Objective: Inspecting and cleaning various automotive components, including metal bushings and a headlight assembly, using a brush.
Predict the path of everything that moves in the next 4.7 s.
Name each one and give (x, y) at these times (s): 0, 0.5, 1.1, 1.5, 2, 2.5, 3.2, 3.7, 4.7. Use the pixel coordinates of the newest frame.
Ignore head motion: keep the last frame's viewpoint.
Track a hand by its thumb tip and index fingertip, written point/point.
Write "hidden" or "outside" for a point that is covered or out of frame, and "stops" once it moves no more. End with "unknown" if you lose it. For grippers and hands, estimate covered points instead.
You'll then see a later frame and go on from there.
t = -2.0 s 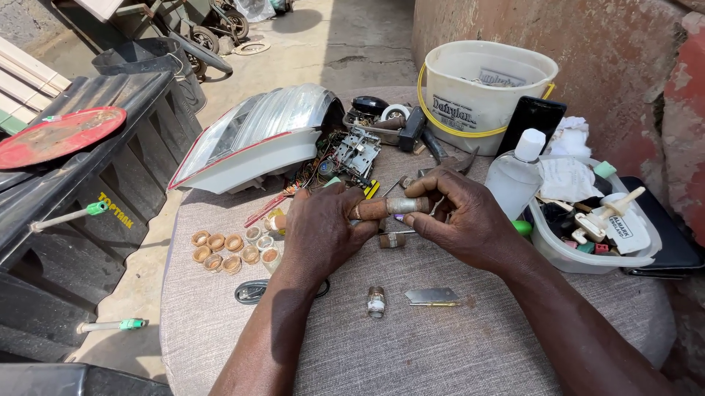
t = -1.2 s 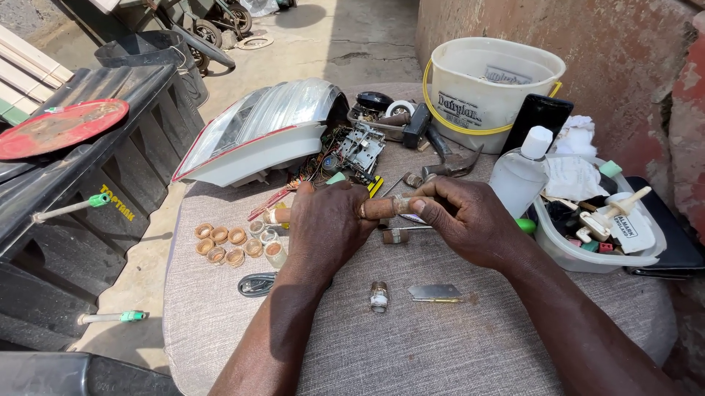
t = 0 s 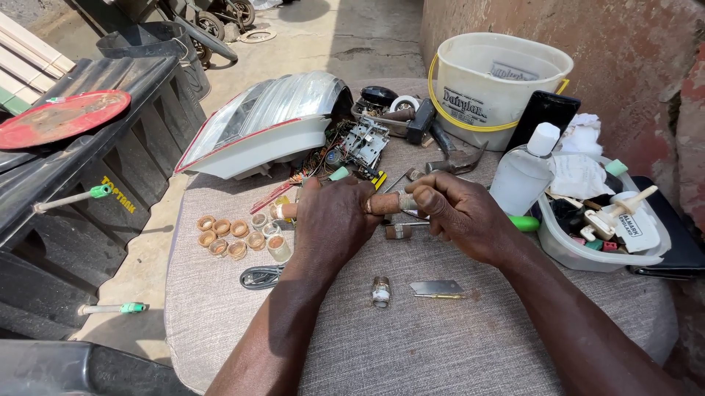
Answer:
brown pipe with socket end: (382, 204) (380, 203) (380, 202) (379, 203) (383, 203) (390, 201) (390, 214) (397, 208) (436, 321)
rusty threaded metal pipe fitting: (409, 201) (416, 197) (417, 196) (415, 196) (415, 197) (415, 194) (416, 210) (425, 203) hidden
left hand: (387, 198)/(369, 206) (387, 193)/(365, 209) (393, 195)/(364, 208) (390, 192)/(363, 208) (388, 194)/(368, 208) (393, 195)/(372, 205) (406, 206)/(379, 215) (400, 200)/(378, 208) (450, 330)/(421, 347)
right hand: (426, 183)/(417, 207) (416, 191)/(413, 196) (418, 190)/(417, 192) (415, 194)/(416, 190) (416, 187)/(417, 194) (424, 174)/(424, 206) (427, 189)/(437, 214) (443, 169)/(437, 215) outside/(566, 335)

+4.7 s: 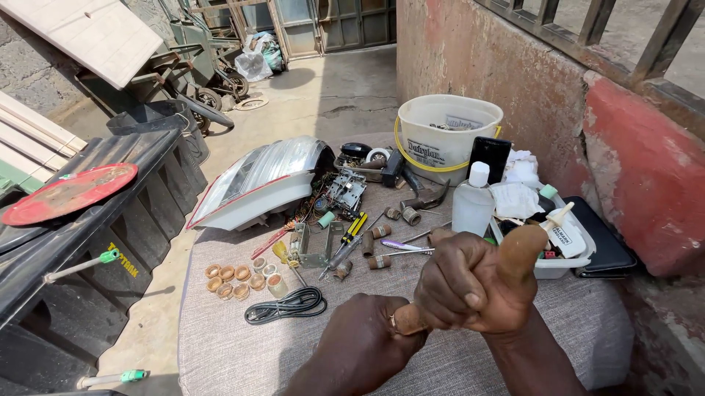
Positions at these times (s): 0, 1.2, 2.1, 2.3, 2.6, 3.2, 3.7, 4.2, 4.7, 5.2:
brown pipe with socket end: (405, 320) hidden hidden hidden (408, 352) (400, 349) (401, 359) (400, 382) (358, 325) (358, 295)
rusty threaded metal pipe fitting: hidden hidden hidden hidden hidden hidden hidden hidden (395, 325) (385, 294)
left hand: (418, 326)/(394, 342) (410, 371)/(396, 375) unknown
right hand: (534, 235)/(470, 296) (555, 316)/(454, 352) (543, 307)/(444, 336) (560, 328)/(454, 340) (585, 338)/(457, 322) (539, 277)/(466, 315) (550, 304)/(468, 343) (593, 333)/(483, 391) (444, 310)/(411, 299) (394, 312)/(373, 290)

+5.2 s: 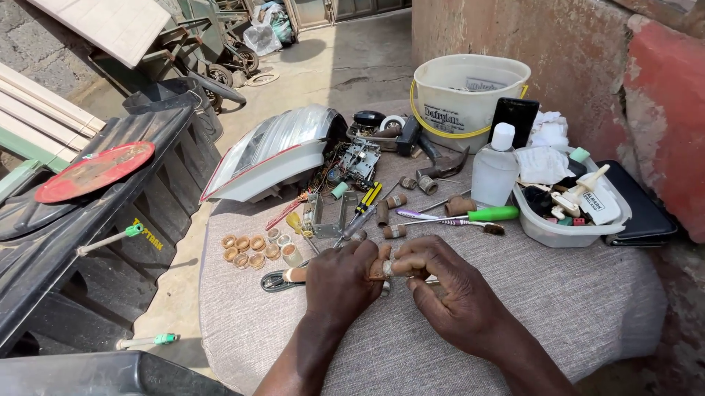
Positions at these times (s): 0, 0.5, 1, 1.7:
brown pipe with socket end: (376, 270) (376, 273) (375, 271) (362, 274)
rusty threaded metal pipe fitting: (403, 268) (405, 272) (402, 268) (419, 261)
left hand: (387, 260)/(372, 259) (385, 254)/(370, 266) (383, 252)/(368, 263) (375, 246)/(357, 270)
right hand: (413, 286)/(391, 265) (399, 287)/(399, 261) (410, 276)/(402, 263) (420, 272)/(414, 252)

